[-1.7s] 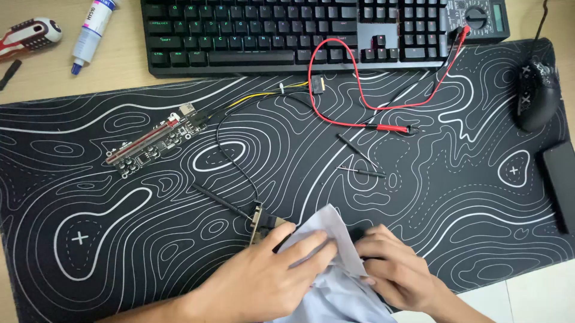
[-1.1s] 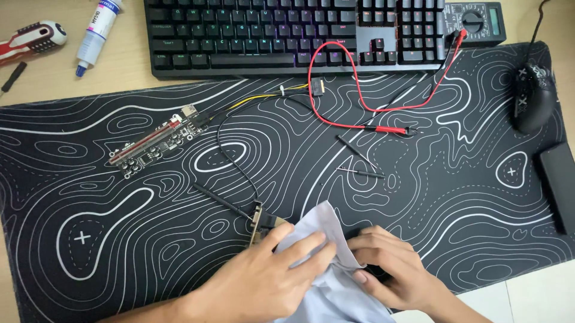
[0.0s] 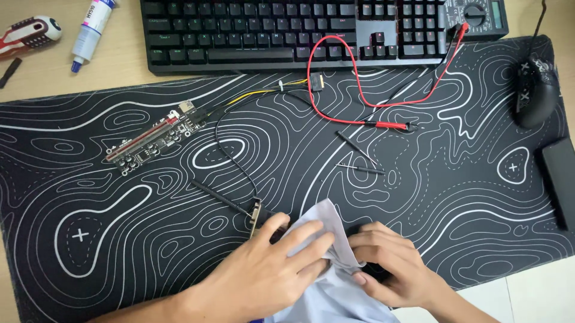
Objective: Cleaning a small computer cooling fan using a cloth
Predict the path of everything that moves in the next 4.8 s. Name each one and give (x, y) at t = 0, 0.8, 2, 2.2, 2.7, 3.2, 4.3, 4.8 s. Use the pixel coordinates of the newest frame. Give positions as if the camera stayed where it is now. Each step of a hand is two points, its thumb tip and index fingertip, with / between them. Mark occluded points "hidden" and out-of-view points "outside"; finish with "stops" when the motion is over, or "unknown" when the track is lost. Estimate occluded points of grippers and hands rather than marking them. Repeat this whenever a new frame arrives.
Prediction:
small black cooling fan: hidden hidden (275, 242) (275, 242) (275, 242) (269, 242) (265, 256) (257, 255)
blue graphics card: (266, 224) (299, 253) (285, 208) (281, 204) (275, 202) stops
pale gray cloth: (331, 267) outside (333, 275) (333, 275) (333, 275) (333, 275) (310, 304) (331, 298)
left hand: (314, 267)/(316, 260) (308, 288)/(315, 237) (300, 200)/(286, 183) (293, 196)/(284, 181) (290, 240)/(280, 236) (270, 250)/(279, 243) (260, 267)/(270, 248) (248, 264)/(270, 249)
right hand: (356, 275)/(353, 263) outside (315, 241)/(302, 203) (323, 235)/(311, 201) (365, 235)/(350, 195) (344, 273)/(354, 246) (327, 273)/(323, 260) (354, 258)/(349, 244)

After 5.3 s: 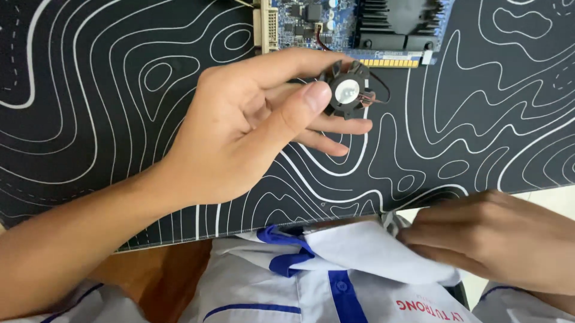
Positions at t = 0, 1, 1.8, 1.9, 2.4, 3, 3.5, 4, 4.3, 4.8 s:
small black cooling fan: (347, 90) outside outside (421, 8) (401, 22) (381, 42) (407, 15) (363, 34) (355, 93) (309, 123)
pale gray cloth: (373, 251) hidden hidden hidden hidden hidden hidden hidden hidden (452, 288)
left hand: (324, 94)/(359, 68) outside outside outside outside outside outside (377, 6)/outside (367, 92)/(374, 82) (355, 122)/(351, 126)
right hand: (415, 254)/(402, 237) (422, 138)/(427, 41) (436, 19)/(418, 41) (434, 33)/(413, 35) (432, 36)/(414, 38) (438, 75)/(415, 73) (453, 89)/(444, 38) (479, 229)/(469, 241) (406, 203)/(402, 205) outside

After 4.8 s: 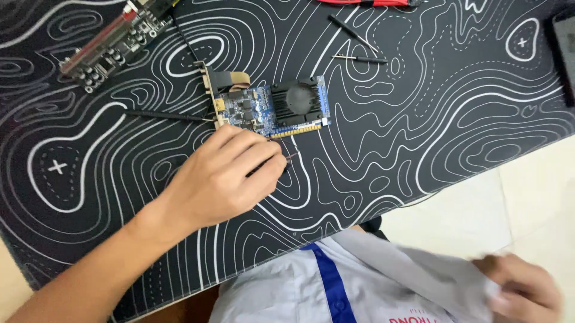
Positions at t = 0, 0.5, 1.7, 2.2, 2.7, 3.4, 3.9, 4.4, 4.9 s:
small black cooling fan: (261, 167) (287, 158) (307, 144) (298, 131) (291, 127) (291, 134) (289, 131) (288, 132) (287, 141)
pale gray cloth: (418, 274) (375, 247) (336, 187) (336, 187) (316, 190) (314, 185) (305, 180) (307, 173) (301, 172)
small black screwdriver: (360, 59) (360, 59) (360, 59) (385, 145) (378, 160) (367, 183) (349, 152) (336, 166) hidden
left hand: (281, 158)/(279, 161) (326, 286)/(328, 274) (323, 150)/(286, 150) (303, 136)/(295, 142) (286, 127)/(292, 145) (287, 134)/(279, 156) (283, 130)/(297, 135) (285, 134)/(278, 152) (286, 139)/(299, 150)
right hand: (495, 294)/(493, 301) (404, 220)/(414, 231) (379, 55)/(380, 40) (390, 137)/(391, 128) (350, 152)/(348, 148) (338, 181)/(363, 172) (344, 160)/(344, 156) (345, 172)/(347, 153) (329, 172)/(326, 155)

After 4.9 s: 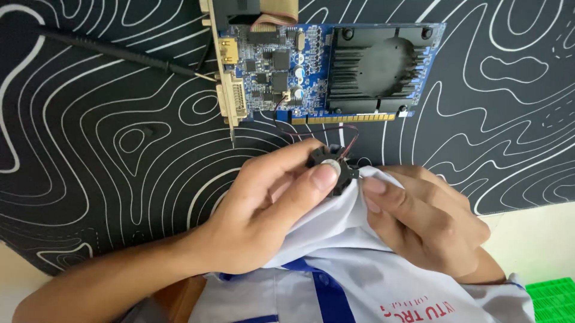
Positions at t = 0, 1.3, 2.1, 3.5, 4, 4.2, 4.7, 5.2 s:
small black cooling fan: (331, 170) (340, 164) (322, 178) (336, 194) (334, 196) (338, 200) (337, 200) (336, 205)
pale gray cloth: (337, 220) (361, 214) (325, 223) (332, 274) (339, 303) (338, 305) (334, 307) (331, 304)
small black screwdriver: hidden (421, 175) (404, 205) hidden hidden hidden hidden hidden
left hand: (331, 173)/(344, 187) (331, 165)/(359, 181) (313, 174)/(343, 185) (333, 208)/(334, 189) (334, 214)/(344, 190) (340, 219)/(351, 196) (336, 218)/(351, 194) (338, 224)/(355, 202)
right hand: (371, 199)/(377, 180) (416, 187)/(431, 168) (374, 196)/(371, 172) (368, 203)/(361, 191) (369, 223)/(358, 209) (374, 226)/(363, 216) (370, 225)/(355, 214) (363, 226)/(366, 231)

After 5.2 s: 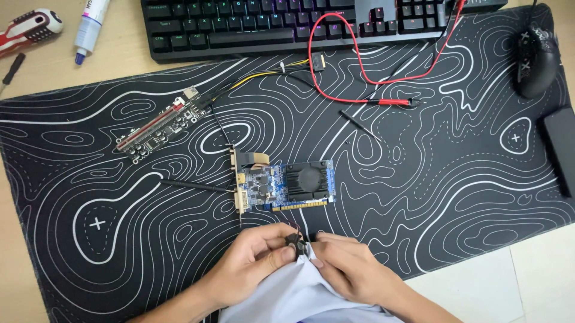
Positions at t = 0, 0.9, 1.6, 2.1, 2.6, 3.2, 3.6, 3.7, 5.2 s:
right hand: (316, 259)/(321, 267) (320, 263)/(320, 271) (318, 258)/(318, 262) (317, 260)/(314, 264) (318, 260)/(312, 257) (319, 258)/(315, 259) (320, 260)/(315, 266) (320, 261)/(317, 268) (320, 266)/(319, 270)

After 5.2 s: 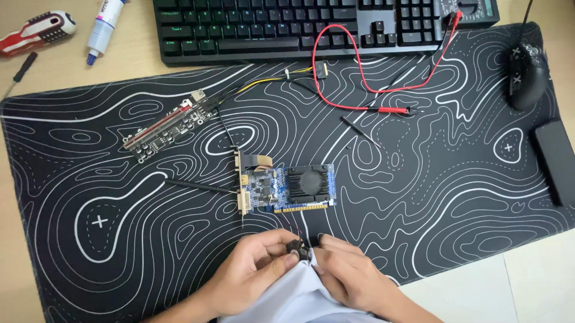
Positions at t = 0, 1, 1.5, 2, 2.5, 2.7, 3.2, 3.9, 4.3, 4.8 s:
small black cooling fan: (298, 249) (295, 245) (285, 228) (279, 221) (283, 226) (282, 236) (292, 237) (291, 235) (293, 237) (296, 244)
pale gray cloth: (296, 293) (294, 292) (285, 282) (276, 279) (277, 283) (286, 279) (289, 282) (289, 276) (293, 280) (286, 281)
small black screwdriver: hidden hidden hidden (333, 259) (323, 266) hidden hidden hidden hidden hidden
left hand: (299, 256)/(309, 256) (294, 253)/(298, 249) (287, 238)/(296, 223) (279, 228)/(292, 214) (282, 233)/(292, 220) (280, 240)/(293, 231) (291, 243)/(298, 233) (290, 242)/(297, 224) (290, 242)/(302, 226) (294, 248)/(305, 240)
right hand: (320, 267)/(319, 272) (317, 258)/(312, 260) (316, 253)/(312, 248) (313, 256)/(308, 217) (302, 268)/(312, 269) (328, 245)/(319, 242) (317, 272)/(316, 257) (313, 266)/(314, 245) (325, 271)/(329, 252) (313, 264)/(314, 254)

